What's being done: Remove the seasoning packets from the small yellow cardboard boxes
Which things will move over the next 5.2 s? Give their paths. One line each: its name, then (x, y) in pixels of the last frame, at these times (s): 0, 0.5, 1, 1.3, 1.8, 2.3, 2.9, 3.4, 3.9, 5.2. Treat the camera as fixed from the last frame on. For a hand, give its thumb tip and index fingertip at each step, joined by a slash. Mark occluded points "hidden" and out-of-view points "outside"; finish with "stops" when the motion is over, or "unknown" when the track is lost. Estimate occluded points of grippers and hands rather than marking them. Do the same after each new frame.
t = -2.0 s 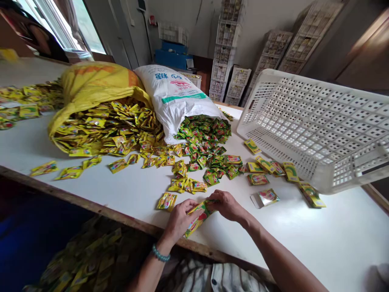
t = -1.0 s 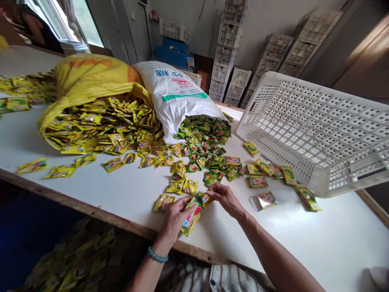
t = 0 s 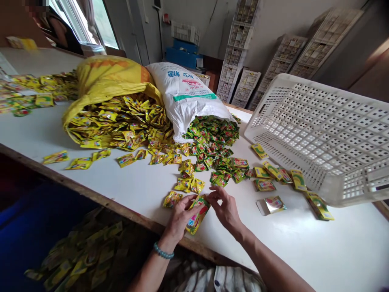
small yellow cardboard box: (197, 216) (196, 212) (196, 217) (198, 221) (199, 220) (199, 221) (199, 224) hidden hidden hidden
small yellow cardboard box: (274, 204) (274, 204) (274, 204) (274, 204) (274, 204) (274, 204) (274, 204) (274, 204) (243, 214) (192, 217)
yellow seasoning packet: (196, 187) (196, 187) (196, 187) (196, 187) (196, 187) (196, 187) (196, 187) (196, 187) (196, 187) (208, 188)
left hand: (204, 204)/(202, 197) (196, 199)/(190, 188) (200, 203)/(193, 196) (203, 206)/(197, 198) (205, 207)/(201, 199) stops
right hand: (208, 197)/(209, 191) (207, 200)/(205, 196) (204, 203)/(203, 204) (205, 201)/(202, 205) (205, 200)/(202, 208) (211, 209)/(202, 208) (207, 211)/(202, 197) (232, 204)/(232, 192) (246, 216)/(234, 200) (205, 190)/(212, 189)

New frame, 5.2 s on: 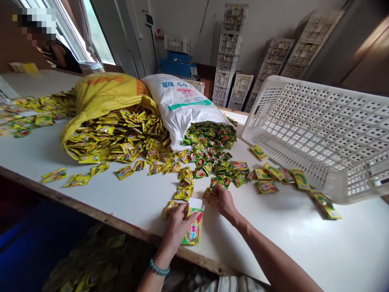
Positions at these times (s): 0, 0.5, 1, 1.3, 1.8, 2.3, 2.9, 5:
small yellow cardboard box: (193, 226) (201, 232) (199, 233) (199, 231) (200, 234) (198, 233) (203, 237) hidden
small yellow cardboard box: (273, 172) (273, 172) (273, 172) (273, 172) (273, 172) (273, 172) (273, 172) (261, 184)
yellow seasoning packet: (208, 195) (207, 206) (206, 210) (208, 207) hidden hidden hidden hidden
green seasoning packet: (219, 182) (219, 182) (218, 190) (216, 193) (207, 211) hidden hidden hidden
left hand: (201, 212)/(195, 207) (209, 216)/(208, 208) (207, 213)/(205, 209) (208, 214)/(206, 209) (209, 218)/(207, 209) (205, 218)/(203, 206) (208, 222)/(204, 216) (180, 212)/(174, 208)
right hand: (206, 196)/(213, 195) (205, 208)/(213, 207) (219, 191)/(222, 189) (214, 195)/(220, 194) (205, 207)/(206, 207) (206, 210)/(204, 209) (210, 219)/(211, 211) (259, 185)/(257, 183)

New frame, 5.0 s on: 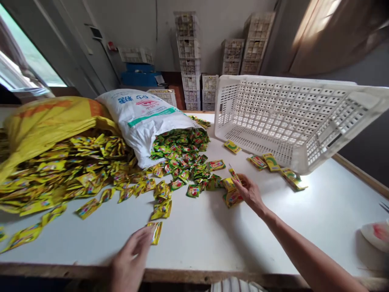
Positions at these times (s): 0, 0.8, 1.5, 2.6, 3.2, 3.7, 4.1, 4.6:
small yellow cardboard box: (235, 178) (107, 284) (182, 242) (180, 246) (175, 245) (169, 245) (171, 247) (172, 249)
yellow seasoning packet: (154, 233) (162, 233) (194, 214) hidden hidden hidden hidden hidden
green seasoning packet: (194, 191) (194, 191) (194, 191) (195, 217) hidden hidden hidden hidden
left hand: (153, 235)/(149, 231) (116, 265)/(119, 252) (189, 228)/(189, 220) (187, 230)/(187, 224) (182, 228)/(181, 219) (177, 226)/(173, 218) (176, 227)/(170, 220) (178, 229)/(174, 220)
right hand: (232, 180)/(233, 178) (158, 236)/(159, 229) (191, 215)/(197, 217) (193, 219)/(191, 220) (184, 221)/(177, 209) (176, 229)/(180, 230) (178, 225)/(179, 228) (181, 224)/(182, 228)

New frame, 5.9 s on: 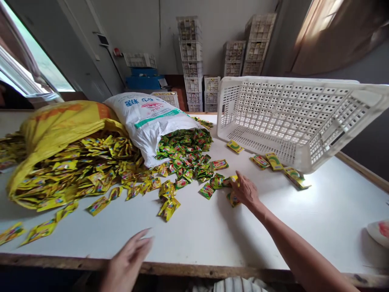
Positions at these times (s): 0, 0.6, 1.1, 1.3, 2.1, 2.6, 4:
small yellow cardboard box: (233, 181) (232, 184) (241, 184) (241, 184) (241, 184) (235, 189) (205, 229)
yellow seasoning packet: (168, 208) (170, 206) (179, 214) (184, 217) (212, 215) hidden hidden
green seasoning packet: (207, 191) (207, 191) (204, 199) (204, 202) (215, 226) hidden hidden
left hand: (160, 237)/(159, 230) (167, 209)/(162, 209) (183, 212)/(179, 212) (189, 215)/(182, 213) (217, 214)/(212, 216) (214, 208)/(209, 212) (214, 225)/(211, 219)
right hand: (235, 182)/(235, 172) (228, 185)/(228, 180) (204, 202)/(202, 193) (204, 206)/(204, 199) (210, 224)/(214, 221) (241, 181)/(242, 181) (212, 212)/(211, 206)

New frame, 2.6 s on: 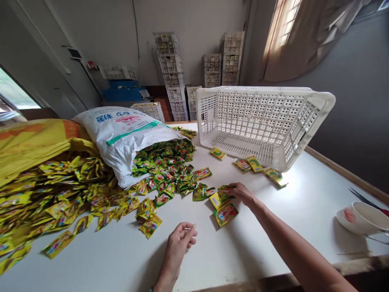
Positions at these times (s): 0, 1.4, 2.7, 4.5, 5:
small yellow cardboard box: (219, 198) (187, 249) (180, 249) (170, 276) hidden
small yellow cardboard box: (226, 213) (226, 213) (226, 213) (226, 213) (211, 217)
left hand: (195, 224)/(193, 228) (194, 244)/(193, 237) (179, 235)/(177, 225) (169, 255)/(169, 244) (141, 273)/(139, 264)
right hand: (223, 189)/(225, 189) (194, 228)/(192, 221) (188, 227)/(183, 213) (180, 252)/(174, 252) (217, 224)/(211, 213)

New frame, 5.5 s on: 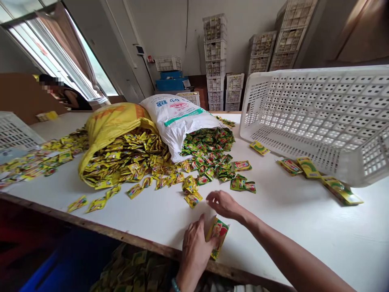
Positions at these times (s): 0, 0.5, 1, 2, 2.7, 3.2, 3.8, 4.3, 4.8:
small yellow cardboard box: (217, 238) (216, 226) (224, 225) (228, 228) (227, 235) (229, 238) (224, 227) (222, 229) (226, 232)
yellow seasoning packet: (193, 199) (212, 196) (238, 211) (231, 207) hidden hidden hidden hidden hidden
green seasoning packet: (250, 187) (250, 187) (250, 187) (247, 192) (230, 213) hidden hidden hidden hidden
left hand: (215, 236)/(205, 216) (216, 232)/(211, 225) (223, 222)/(220, 215) (228, 219)/(224, 211) (229, 226)/(224, 215) (229, 227)/(224, 216) (221, 215)/(213, 205) (220, 217)/(211, 208) (224, 222)/(220, 210)
right hand: (207, 205)/(205, 205) (213, 198)/(214, 192) (236, 211)/(235, 208) (246, 192)/(249, 191) (230, 218)/(225, 209) (227, 228)/(215, 212) (226, 214)/(224, 217) (222, 213)/(219, 213) (226, 213)/(224, 216)

